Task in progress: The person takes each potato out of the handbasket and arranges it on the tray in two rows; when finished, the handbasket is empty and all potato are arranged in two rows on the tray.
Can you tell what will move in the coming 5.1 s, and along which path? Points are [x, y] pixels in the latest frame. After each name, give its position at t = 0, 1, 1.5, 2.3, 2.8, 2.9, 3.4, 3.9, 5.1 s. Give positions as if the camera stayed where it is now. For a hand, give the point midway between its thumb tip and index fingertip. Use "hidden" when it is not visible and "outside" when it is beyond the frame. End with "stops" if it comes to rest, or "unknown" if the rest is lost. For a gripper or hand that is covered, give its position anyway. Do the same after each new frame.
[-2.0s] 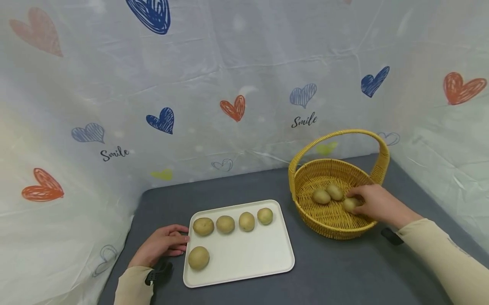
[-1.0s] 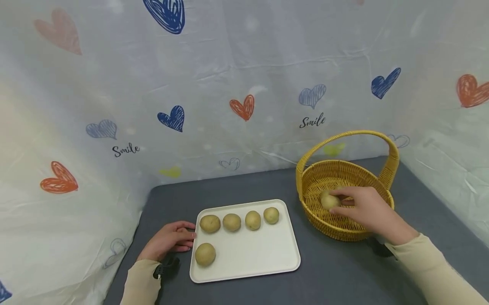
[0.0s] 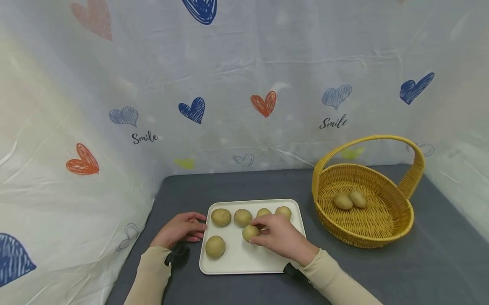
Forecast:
round potato: [251, 234] [241, 245] [241, 244] [242, 244] [240, 243] [240, 243] [239, 245] stops
right hand: [246, 235] [237, 245] [237, 244] [237, 243] [238, 244] [238, 244] [239, 245] [237, 246] [359, 213]

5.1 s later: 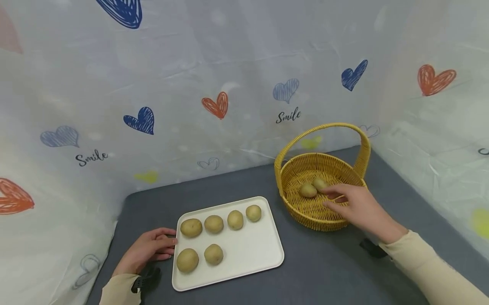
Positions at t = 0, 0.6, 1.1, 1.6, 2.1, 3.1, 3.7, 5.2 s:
oval potato: [320, 185] [320, 185] [321, 185] [322, 186] [322, 182] [263, 221] [236, 243] [237, 246]
right hand: [319, 200] [330, 187] [315, 180] [314, 185] [316, 181] [259, 223] [232, 244] [234, 246]

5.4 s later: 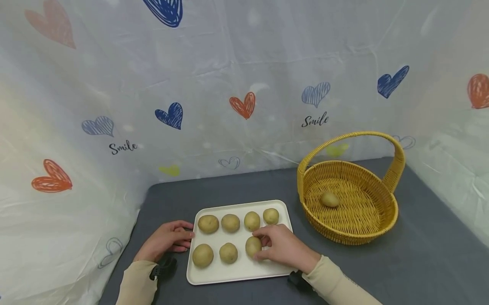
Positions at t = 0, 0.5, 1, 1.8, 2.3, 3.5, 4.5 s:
small oval potato: [329, 199] [329, 199] [329, 199] [330, 200] [329, 199] [303, 218] [278, 242]
right hand: [251, 248] [254, 245] [301, 216] [327, 196] [327, 200] [301, 219] [275, 244]

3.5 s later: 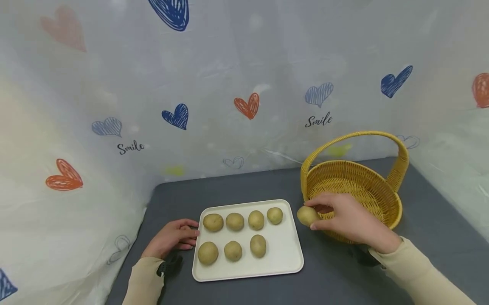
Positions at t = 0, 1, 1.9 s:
small oval potato: [307, 216] [282, 240] [281, 242]
right hand: [305, 217] [279, 242] [280, 243]

